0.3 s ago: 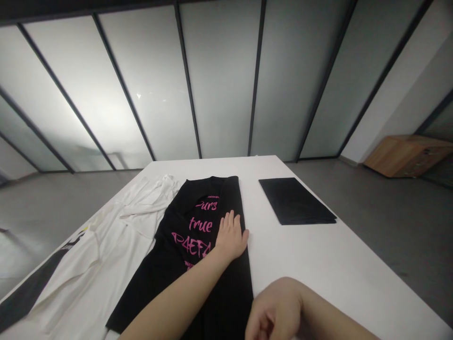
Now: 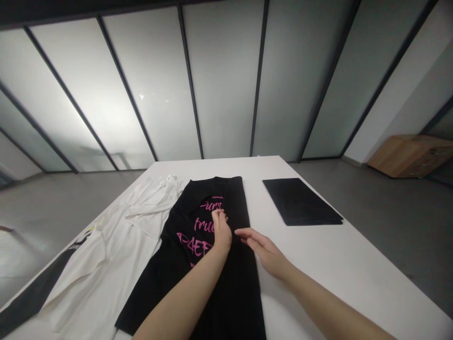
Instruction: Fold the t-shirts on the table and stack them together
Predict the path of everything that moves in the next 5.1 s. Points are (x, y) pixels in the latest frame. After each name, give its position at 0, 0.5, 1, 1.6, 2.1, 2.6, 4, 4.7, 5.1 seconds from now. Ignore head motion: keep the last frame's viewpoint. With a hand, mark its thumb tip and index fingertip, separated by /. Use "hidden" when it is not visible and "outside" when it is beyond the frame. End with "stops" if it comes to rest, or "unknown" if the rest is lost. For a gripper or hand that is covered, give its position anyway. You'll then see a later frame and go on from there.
black t-shirt with pink lettering: (205, 236) (205, 234) (205, 234) (206, 235) (205, 233) (210, 219) (217, 221) (231, 225) (231, 224)
left hand: (219, 213)/(224, 212) (219, 213)/(224, 213) (224, 215)/(230, 216) (227, 213)/(234, 217) (244, 224)/(246, 227) (255, 254)/(246, 238) (186, 218)/(185, 211) (198, 208)/(194, 203) (201, 194)/(199, 192)
right hand: (245, 237)/(235, 233) (227, 200)/(230, 192) (228, 187)/(231, 181) (240, 184)/(239, 181) unknown

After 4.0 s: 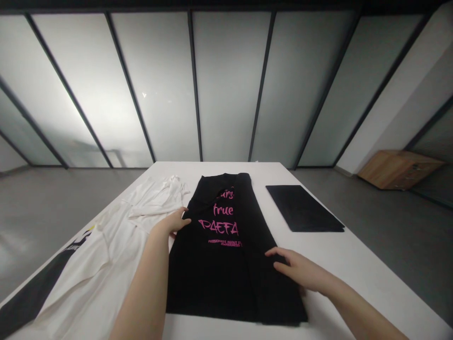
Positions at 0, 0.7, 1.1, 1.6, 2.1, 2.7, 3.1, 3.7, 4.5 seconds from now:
black t-shirt with pink lettering: (223, 225) (236, 229) (235, 228) (232, 224) (228, 219) (230, 220) (230, 221) (231, 226) (238, 226)
left hand: (191, 221)/(189, 213) (203, 211)/(198, 205) (205, 197)/(203, 195) (198, 194)/(198, 191) (196, 196)/(190, 188) (192, 201)/(193, 199) (189, 201)/(192, 199) (193, 199)/(193, 200) (224, 214)/(229, 207)
right hand: (275, 265)/(265, 256) (258, 246)/(260, 228) (249, 246)/(254, 227) (245, 242)/(248, 224) (237, 229)/(239, 213) outside/(194, 314) (205, 328)/(204, 315) outside (257, 284)/(246, 277)

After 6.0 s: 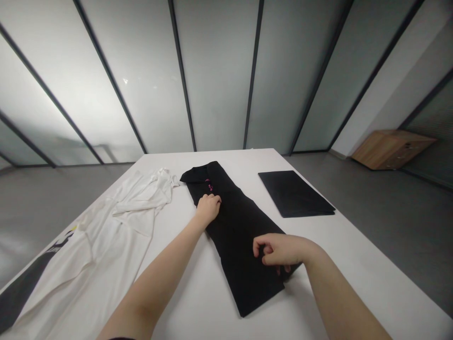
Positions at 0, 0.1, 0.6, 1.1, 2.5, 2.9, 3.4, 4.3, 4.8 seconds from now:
black t-shirt with pink lettering: (231, 217) (231, 217) (232, 217) (232, 218) (222, 200) (222, 199) (221, 200) stops
left hand: (218, 202)/(220, 203) (218, 200)/(220, 202) (225, 208)/(221, 200) (226, 208)/(216, 198) (219, 191)/(211, 185) (215, 187)/(214, 186) (204, 223)/(199, 209) (202, 224)/(199, 213) (197, 234)/(199, 228)
right hand: (270, 266)/(257, 260) (271, 266)/(257, 259) (251, 242)/(255, 242) (248, 268)/(244, 259) (228, 248)/(231, 249) (228, 258)/(223, 250) (225, 256)/(220, 255) (226, 255)/(225, 258) (228, 264)/(226, 263)

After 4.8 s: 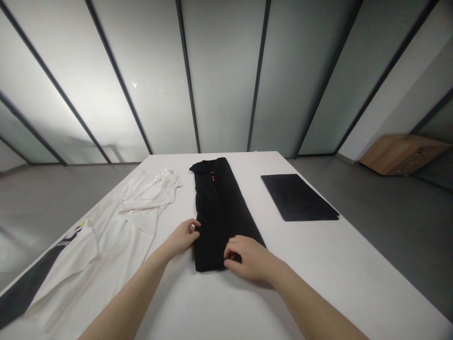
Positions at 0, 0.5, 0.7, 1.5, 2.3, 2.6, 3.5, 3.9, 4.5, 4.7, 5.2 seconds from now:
black t-shirt with pink lettering: (221, 204) (221, 204) (221, 205) (218, 224) (217, 225) (215, 226) (215, 233) (213, 237) (212, 236) (212, 236) (205, 232)
left hand: (198, 234)/(200, 228) (219, 248)/(217, 230) (225, 262)/(220, 245) (213, 239)/(213, 241) (222, 205)/(211, 198) (222, 201)/(212, 193) (224, 219)/(219, 206) (221, 230)/(219, 216) (223, 205)/(214, 196) (226, 205)/(217, 196) (229, 207)/(226, 197)
right hand: (227, 265)/(226, 264) (241, 235)/(239, 226) (248, 234)/(247, 222) (240, 247)/(234, 246) (246, 284)/(233, 282) (238, 291)/(228, 289) (244, 230)/(238, 226) (237, 236)/(230, 232) unknown

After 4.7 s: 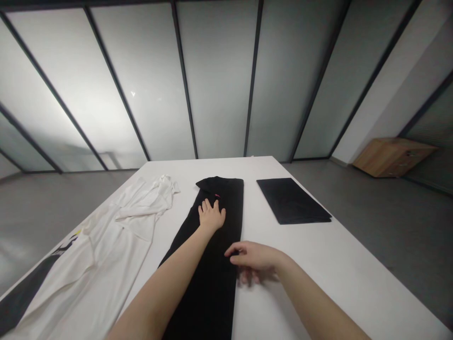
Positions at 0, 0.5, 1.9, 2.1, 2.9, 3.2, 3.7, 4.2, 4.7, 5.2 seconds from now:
black t-shirt with pink lettering: (210, 241) (203, 237) (212, 251) (210, 251) (214, 252) stops
left hand: (223, 209)/(215, 200) (226, 212)/(223, 202) (215, 220)/(219, 220) (220, 221)/(224, 224) (224, 224)/(226, 227) (225, 225)/(227, 226) (226, 230)/(229, 227) (224, 232)/(224, 231) (227, 234)/(228, 230) (228, 251)/(230, 230)
right hand: (228, 259)/(224, 254) (203, 311)/(191, 281) (230, 188)/(235, 187) unknown

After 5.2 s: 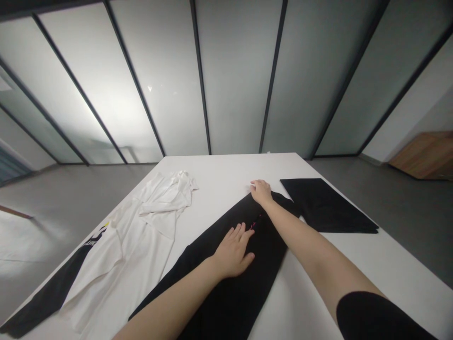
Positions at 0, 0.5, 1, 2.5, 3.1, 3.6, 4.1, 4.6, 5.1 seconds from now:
black t-shirt with pink lettering: (236, 255) (233, 254) (233, 253) (234, 238) (232, 228) (234, 212) stops
left hand: (252, 256)/(254, 234) (209, 225)/(210, 224) (214, 232)/(210, 232) (205, 252)/(208, 233) (209, 248)/(205, 233) (228, 260)/(228, 236) (239, 299)/(241, 274) (237, 288)/(237, 279) (235, 262)/(233, 236)
right hand: (252, 186)/(251, 184) (284, 203)/(280, 195) (263, 193)/(274, 196) (235, 219)/(240, 208) (229, 208)/(231, 197) (225, 196)/(223, 187) (237, 225)/(233, 213) (241, 297)/(238, 261) (239, 269)/(235, 239)

